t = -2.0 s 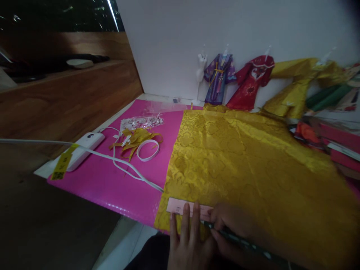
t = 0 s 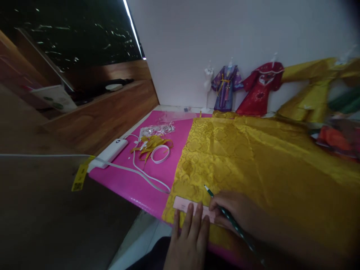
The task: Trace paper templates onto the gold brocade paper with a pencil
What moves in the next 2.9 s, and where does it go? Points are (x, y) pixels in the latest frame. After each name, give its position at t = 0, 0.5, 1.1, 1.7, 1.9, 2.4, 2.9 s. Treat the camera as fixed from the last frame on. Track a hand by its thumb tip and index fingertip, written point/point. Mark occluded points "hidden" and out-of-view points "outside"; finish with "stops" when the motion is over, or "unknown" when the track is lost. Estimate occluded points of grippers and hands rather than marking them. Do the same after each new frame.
dark green pencil: (229, 218) (227, 213) (243, 203) (234, 216) stops
left hand: (208, 238)/(207, 217) (205, 235)/(207, 218) (198, 235)/(205, 220) (204, 245)/(205, 217) (206, 263)/(206, 217) (187, 210)/(196, 217) (186, 208)/(194, 213)
right hand: (213, 215)/(211, 214) (213, 218)/(214, 219) (223, 197)/(222, 199) (220, 212)/(217, 212) (221, 213)/(215, 213) (221, 214)/(214, 213) (222, 216)/(215, 216)

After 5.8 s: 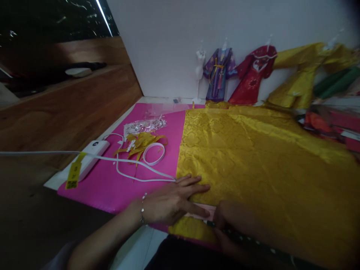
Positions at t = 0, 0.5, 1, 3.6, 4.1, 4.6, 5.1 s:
dark green pencil: hidden hidden (231, 239) (218, 235) (231, 224) (221, 232) (221, 233)
left hand: (194, 214)/(208, 218) (193, 215)/(205, 217) (195, 217)/(202, 217) (188, 215)/(194, 217) (190, 216)/(198, 220) (189, 216)/(192, 220) (188, 214)/(192, 221)

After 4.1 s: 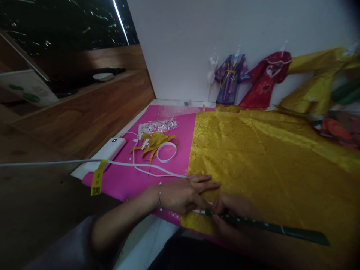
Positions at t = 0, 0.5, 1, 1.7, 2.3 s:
dark green pencil: (243, 221) (233, 227) (232, 228) (242, 219) (283, 226)
pink paper template strip: (214, 208) (214, 208) (214, 208) (223, 209) (229, 210)
left hand: (201, 212)/(208, 216) (200, 212)/(202, 216) (199, 210)/(203, 217) (195, 206)/(208, 214) (198, 204)/(217, 209)
right hand: (213, 213)/(219, 221) (207, 214)/(209, 220) (205, 215)/(206, 220) (215, 211)/(217, 216) (270, 223)/(252, 212)

